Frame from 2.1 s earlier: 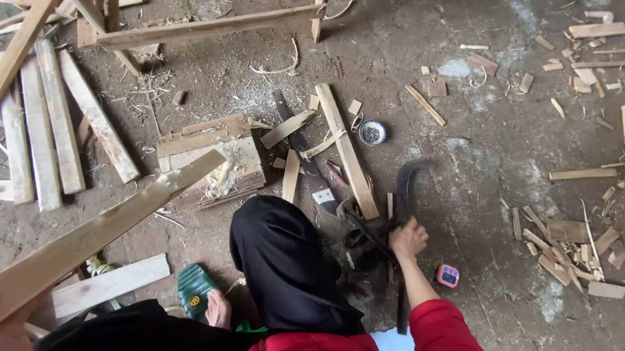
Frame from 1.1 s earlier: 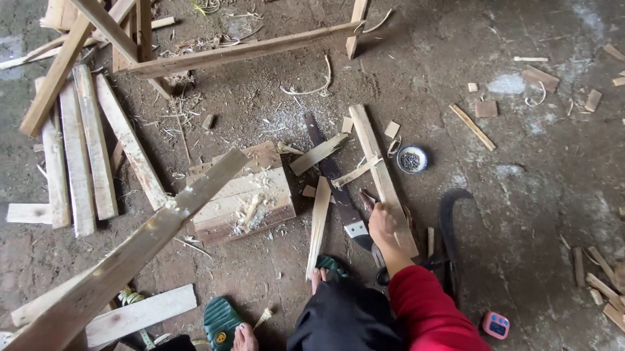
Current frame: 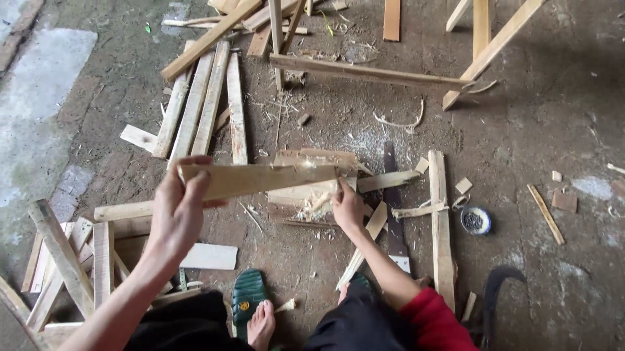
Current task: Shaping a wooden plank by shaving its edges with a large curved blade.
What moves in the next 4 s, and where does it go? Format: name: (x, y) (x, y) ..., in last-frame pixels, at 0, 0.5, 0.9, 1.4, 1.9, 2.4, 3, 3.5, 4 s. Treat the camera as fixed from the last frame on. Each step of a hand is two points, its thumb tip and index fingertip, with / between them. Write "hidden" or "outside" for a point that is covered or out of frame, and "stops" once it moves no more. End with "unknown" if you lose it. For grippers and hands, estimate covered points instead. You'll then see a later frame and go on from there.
long wooden plank: (259, 179) (248, 181) (244, 190) (231, 204) (233, 206) (235, 207) (227, 182) (219, 177) (191, 187)
small reddish hand tool: (338, 180) (328, 175) (303, 181) (298, 190) (278, 189) (283, 189) (456, 257) (490, 276) (490, 276)
left hand: (204, 171)/(213, 158) (193, 200)/(206, 177) (187, 219)/(201, 198) (189, 240)/(183, 203) (203, 238)/(177, 179) (208, 242)/(176, 174) (199, 194)/(178, 149) (167, 180)/(166, 157) (68, 161)/(109, 138)
right hand: (336, 196)/(337, 180) (331, 196)/(329, 174) (303, 179)/(293, 164) (307, 201)/(293, 183) (289, 199)/(279, 179) (297, 201)/(289, 182) (449, 275)/(459, 259) (405, 267)/(416, 249) (324, 220)/(331, 185)

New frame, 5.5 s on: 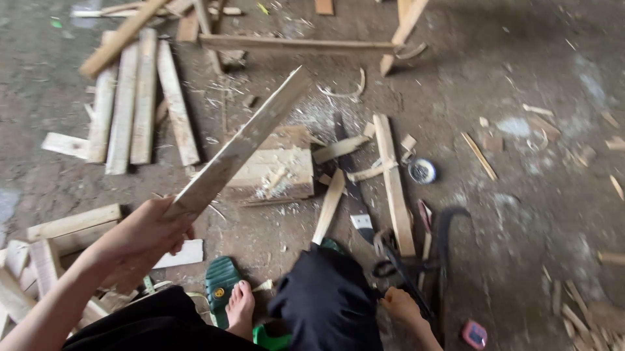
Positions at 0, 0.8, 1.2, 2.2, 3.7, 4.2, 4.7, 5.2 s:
long wooden plank: (215, 175) (215, 161) (211, 153) (200, 163) (199, 166) (187, 157) (215, 160) (188, 155)
claw hammer: (398, 268) (398, 268) (405, 275) (409, 201) (429, 197) stops
black scissors: (393, 270) (406, 283) (398, 295) (398, 295) (404, 288) (399, 292) (431, 173) (387, 239)
left hand: (191, 221)/(190, 234) (184, 215)/(184, 224) (181, 210)/(180, 222) (176, 209)/(178, 216) (172, 219)/(172, 234) (165, 217)/(171, 225) (184, 218)/(190, 221) (157, 210)/(164, 209)
right hand: (383, 302)/(391, 307) (396, 298)/(405, 294) (406, 301)/(416, 294) (412, 237)/(421, 227) (390, 287)/(390, 300) (403, 288)/(397, 289) (412, 224)/(410, 213) (387, 249)/(384, 241)

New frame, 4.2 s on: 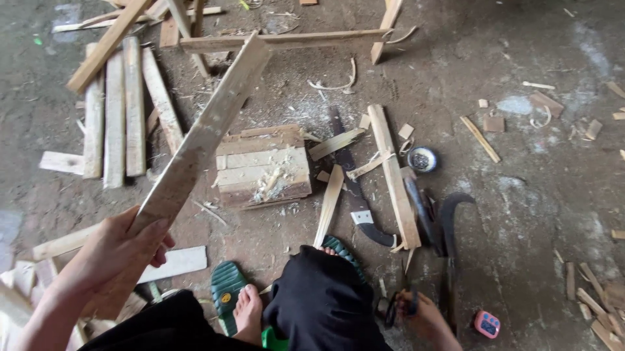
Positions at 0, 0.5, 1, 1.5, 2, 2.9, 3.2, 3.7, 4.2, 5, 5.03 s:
long wooden plank: (186, 166) (214, 168) (188, 161) (198, 155) (194, 157) (188, 159) (186, 162) (180, 166) (180, 155) stops
black scissors: (402, 297) (435, 180) (395, 240) (395, 214) (394, 221) (381, 206) stops
pale tapered wood strip: (329, 205) (329, 205) (329, 205) (329, 205) (329, 205) (329, 205) (329, 205) (329, 205) (340, 209) (377, 194) (377, 188)
left hand: (162, 228)/(169, 235) (182, 229)/(189, 230) (155, 219)/(164, 217) (162, 219)/(168, 219) (156, 220)/(162, 217) (154, 220)/(162, 218) (157, 220)/(161, 222) (152, 217)/(157, 219) (152, 220)/(159, 224) (151, 217)/(160, 219) (151, 218)/(159, 218)
right hand: (406, 293)/(400, 294) (417, 234)/(415, 222) (391, 253)/(389, 245) (380, 220)/(378, 217) (377, 233)/(377, 231) (373, 265)/(384, 247) (371, 267)/(382, 258) (333, 243)/(339, 251) (319, 249)/(324, 256) (388, 243)/(393, 236) (392, 250)/(396, 244)

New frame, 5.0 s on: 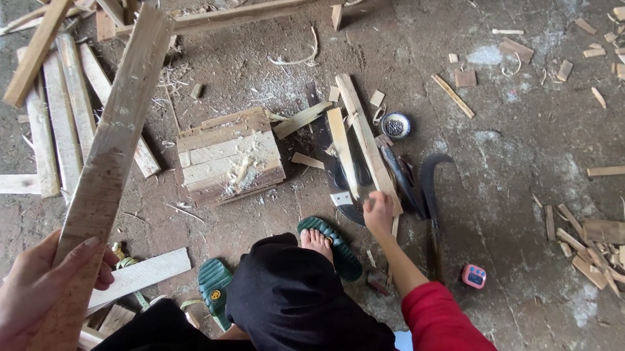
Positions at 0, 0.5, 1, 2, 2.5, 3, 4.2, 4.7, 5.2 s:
long wooden plank: (107, 166) (92, 169) (91, 160) (120, 155) (117, 139) (120, 144) (128, 156) (140, 188) (140, 231)
large curved blade: (431, 205) (431, 205) (431, 205) (424, 199) (422, 171) (422, 171) (422, 204) (428, 174) (218, 190)
claw hammer: (395, 174) (395, 174) (395, 174) (395, 174) (397, 154) (409, 145) (377, 186) stops
thin wooden stick: (394, 239) (395, 238) (398, 232) (339, 189) stops
left hand: (92, 244)/(104, 239) (81, 243)/(91, 235) (76, 246)/(97, 262) (101, 231)/(108, 224) (96, 226)/(104, 222) (96, 225)/(100, 221) (102, 228)/(111, 225) (130, 228)/(138, 251) (127, 231)/(157, 237)
right hand: (369, 203)/(372, 196) (388, 255)/(402, 252) (393, 242)/(403, 245) (422, 246)/(439, 243) (403, 195)/(413, 191) (415, 185)/(425, 182) (418, 242)/(430, 236) (424, 215)/(433, 218) (259, 211)/(255, 199)

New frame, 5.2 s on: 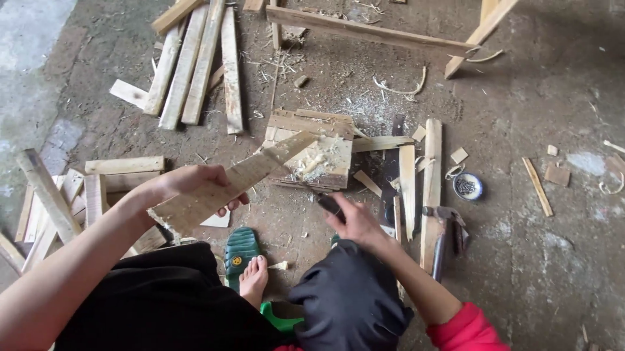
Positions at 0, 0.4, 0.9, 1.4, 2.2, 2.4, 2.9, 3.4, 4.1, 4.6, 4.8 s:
long wooden plank: (234, 182) (232, 183) (230, 183) (234, 182) (230, 175) (232, 174) (242, 168) (252, 180) (239, 131) (281, 89) (277, 91)
large curved blade: (298, 179) (263, 183) (275, 178) (315, 166) (307, 159) (276, 171) (317, 143) (281, 171) (287, 152) (313, 134) (315, 109)
left hand: (227, 178)/(242, 194) (216, 178)/(241, 190) (216, 167)/(247, 181) (219, 168)/(249, 180) (219, 157)/(249, 169) (221, 154)/(250, 169) (232, 186)/(245, 167) (217, 197)/(228, 174) (195, 107)/(211, 105) (252, 17)/(249, 31) (238, 14)/(232, 26)
right hand: (325, 213)/(325, 202) (318, 213)/(320, 202) (328, 212)/(332, 202) (336, 200)/(342, 195) (337, 201)/(339, 198) (321, 212)/(329, 205) (339, 203)/(344, 197) (324, 221)/(327, 207) (318, 209)/(319, 192) (330, 200)/(333, 175) (335, 189)/(330, 192)

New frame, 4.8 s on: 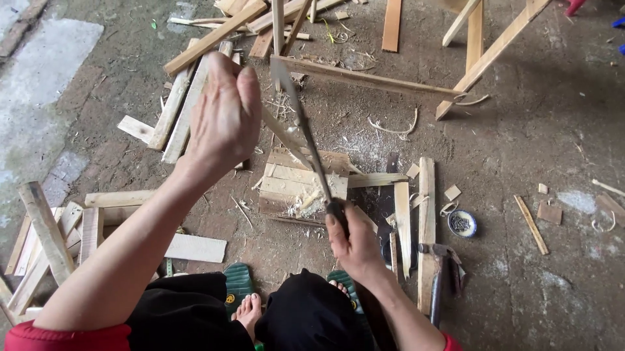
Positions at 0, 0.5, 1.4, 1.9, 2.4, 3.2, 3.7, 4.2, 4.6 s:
long wooden plank: (276, 129) (271, 126) (272, 120) (269, 116) (271, 117) (279, 123) (278, 122) (275, 121) (277, 127)
large curved blade: (311, 144) (315, 171) (306, 159) (308, 154) (309, 155) (320, 175) (318, 172) (310, 167) (356, 110)
left hand: (245, 67)/(240, 75) (237, 74)/(235, 76) (245, 73)/(248, 75) (239, 75)/(244, 75) (238, 72)/(241, 74) (243, 63)/(242, 68) (247, 70)/(243, 75) (255, 72)/(214, 24) (243, 74)/(209, 29)
right hand: (328, 218)/(323, 221) (329, 216)/(327, 225) (320, 216)/(322, 224) (322, 211)/(327, 221) (326, 213)/(328, 224) (327, 206)/(327, 221) (327, 212)/(326, 225) (324, 221)/(330, 230) (349, 206)/(349, 211)

